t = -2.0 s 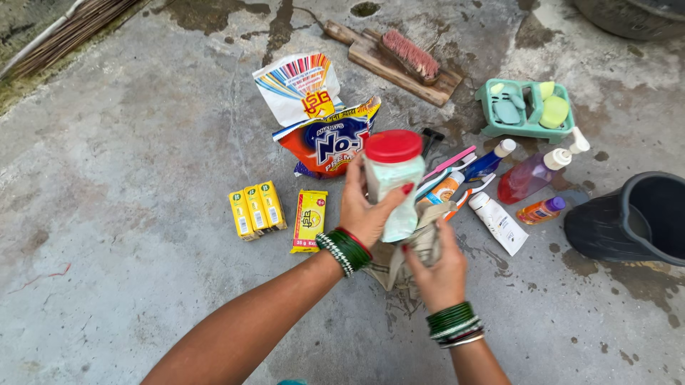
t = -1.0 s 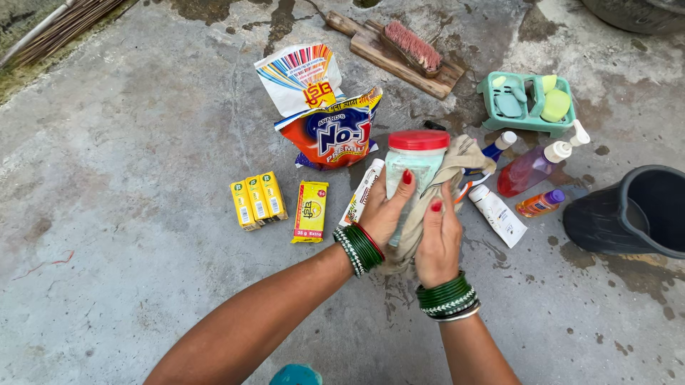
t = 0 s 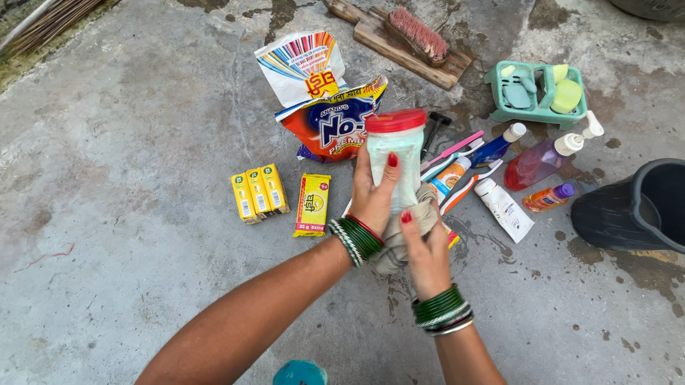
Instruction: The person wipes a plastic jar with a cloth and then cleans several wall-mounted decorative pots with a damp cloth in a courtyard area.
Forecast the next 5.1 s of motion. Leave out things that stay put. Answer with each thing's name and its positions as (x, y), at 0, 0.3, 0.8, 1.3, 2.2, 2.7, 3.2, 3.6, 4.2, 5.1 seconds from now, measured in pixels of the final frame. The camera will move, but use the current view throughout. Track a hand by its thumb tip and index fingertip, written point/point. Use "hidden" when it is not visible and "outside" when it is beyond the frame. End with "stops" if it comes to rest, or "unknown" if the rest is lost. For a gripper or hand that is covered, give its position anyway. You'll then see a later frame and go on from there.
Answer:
plastic jar with red lid: (396, 158) (434, 169) (411, 171) (395, 176) (382, 169) (375, 158) (380, 158) (397, 165) (426, 171) (469, 199)
beige cloth: (407, 230) (412, 250) (442, 245) (418, 203) (410, 218) (399, 227) (400, 222) (427, 186) (465, 209) (483, 234)
left hand: (394, 156)/(386, 135) (417, 168)/(404, 144) (421, 184)/(403, 155) (405, 180)/(390, 170) (397, 177)/(375, 162) (387, 161)/(366, 156) (392, 164)/(370, 159) (412, 174)/(390, 167) (427, 204)/(402, 167) (453, 226)/(446, 186)
right hand: (413, 213)/(419, 193) (450, 205)/(428, 194) (472, 212)/(456, 205) (415, 179)/(426, 172) (407, 208)/(405, 190) (404, 219)/(396, 199) (401, 217)/(397, 199) (418, 190)/(420, 173) (486, 185)/(496, 173) (503, 162)/(476, 162)

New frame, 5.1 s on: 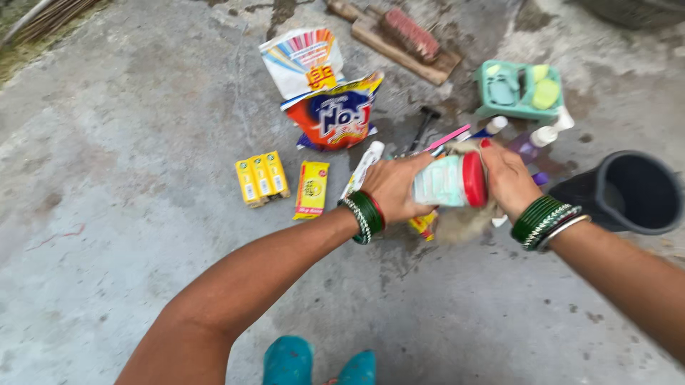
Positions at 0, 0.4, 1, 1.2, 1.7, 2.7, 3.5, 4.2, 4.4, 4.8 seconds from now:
plastic jar with red lid: (449, 181) (407, 185) (415, 135) (415, 113) (411, 110) stops
beige cloth: (462, 214) (468, 219) (499, 213) (500, 222) (480, 216) (482, 205) (501, 187) outside outside (651, 202)
left hand: (436, 206)/(430, 171) (396, 217)/(385, 175) (417, 156)/(402, 119) (417, 136)/(398, 100) (405, 130)/(391, 93) (400, 128)/(378, 87) (481, 203)/(479, 177) (652, 206)/(670, 149) (620, 218)/(649, 167) (597, 232)/(615, 200)
right hand: (480, 150)/(457, 151) (461, 189)/(457, 176) (500, 210)/(499, 194) (497, 212)/(494, 198) (480, 200)/(478, 189) (478, 191)/(477, 180) (509, 219)/(510, 175) outside outside outside/(668, 180)

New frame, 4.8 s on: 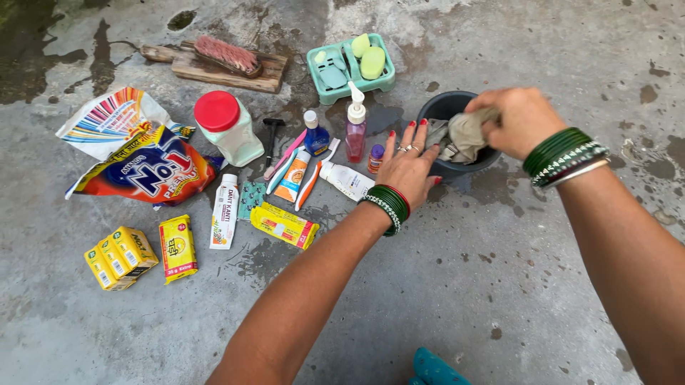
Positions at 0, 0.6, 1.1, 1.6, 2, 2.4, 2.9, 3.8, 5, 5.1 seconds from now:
beige cloth: (462, 135) hidden hidden (450, 131) (446, 137) (445, 138) (443, 139) (449, 127) (439, 145) (440, 143)
left hand: (434, 181)/(438, 144) (428, 191)/(438, 133) (431, 197)/(429, 123) (431, 198)/(429, 123) (429, 197)/(429, 122) (429, 198)/(426, 121) (431, 205)/(423, 127) (433, 207)/(422, 134) (411, 219)/(417, 149) (411, 206)/(415, 145)
right hand: (488, 125)/(468, 108) (453, 154)/(444, 155) (441, 153)/(442, 149) (450, 109)/(456, 120) (458, 141)/(447, 133) (447, 159)/(444, 157) (444, 136)/(441, 131) (454, 115)/(461, 115) (439, 120)/(439, 120) (450, 131)/(440, 126)

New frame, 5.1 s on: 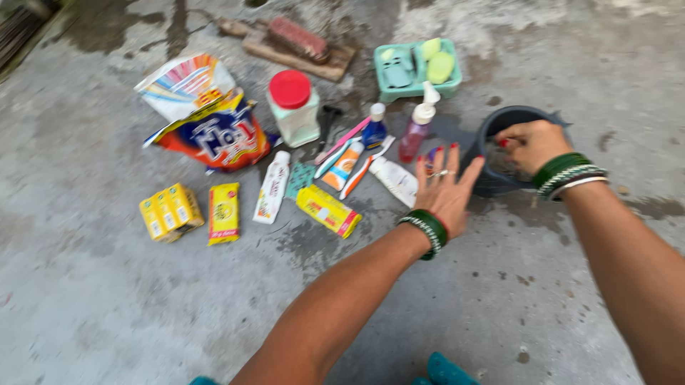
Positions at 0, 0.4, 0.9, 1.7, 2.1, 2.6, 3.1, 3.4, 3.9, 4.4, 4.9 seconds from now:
small orange bottle with purple cap: (432, 160) (432, 160) (432, 160) (432, 160) (432, 160) (432, 160) (432, 160) (432, 160) (432, 160) (429, 161) (380, 157)
left hand: (462, 213)/(479, 153) (479, 199)/(478, 147) (464, 200)/(464, 149) (310, 206)/(304, 181) (291, 208)/(289, 189) (307, 189)/(300, 161) (314, 159)/(320, 134) (331, 186)/(331, 141) (385, 190)/(384, 159) (389, 190)/(388, 163) (367, 174)/(364, 148)
right hand: (511, 146)/(500, 140) (488, 157)/(489, 158) (521, 128)/(514, 123) (375, 196)/(368, 186) (325, 217)/(326, 190) (345, 179)/(338, 169) (360, 171)/(345, 164) (390, 180)/(383, 168) (430, 175)/(450, 138) (425, 173)/(431, 158) (376, 175)/(379, 156)

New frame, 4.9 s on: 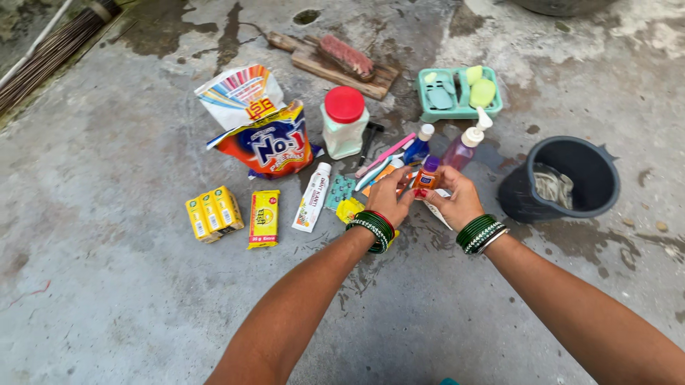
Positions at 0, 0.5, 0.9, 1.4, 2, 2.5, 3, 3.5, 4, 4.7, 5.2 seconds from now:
small orange bottle with purple cap: (426, 178) (395, 148) (392, 106) outside hidden hidden hidden hidden hidden hidden hidden
left hand: (412, 193)/(410, 167) (385, 159)/(383, 144) (381, 111)/(381, 95) outside unknown
right hand: (421, 194)/(424, 176) (391, 167)/(393, 149) (394, 131)/(395, 107) outside unknown

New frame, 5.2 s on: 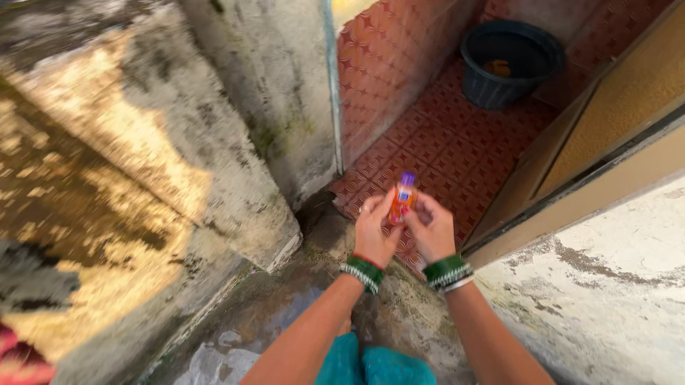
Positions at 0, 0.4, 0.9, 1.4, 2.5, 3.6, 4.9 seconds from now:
small orange bottle with purple cap: (401, 199) (414, 122) (464, 31) outside outside outside outside
left hand: (401, 227)/(394, 187) (407, 149)/(407, 109) (458, 51)/(461, 14) outside outside outside outside
right hand: (405, 212)/(404, 196) (415, 136)/(417, 124) (462, 43)/(464, 37) outside outside outside outside

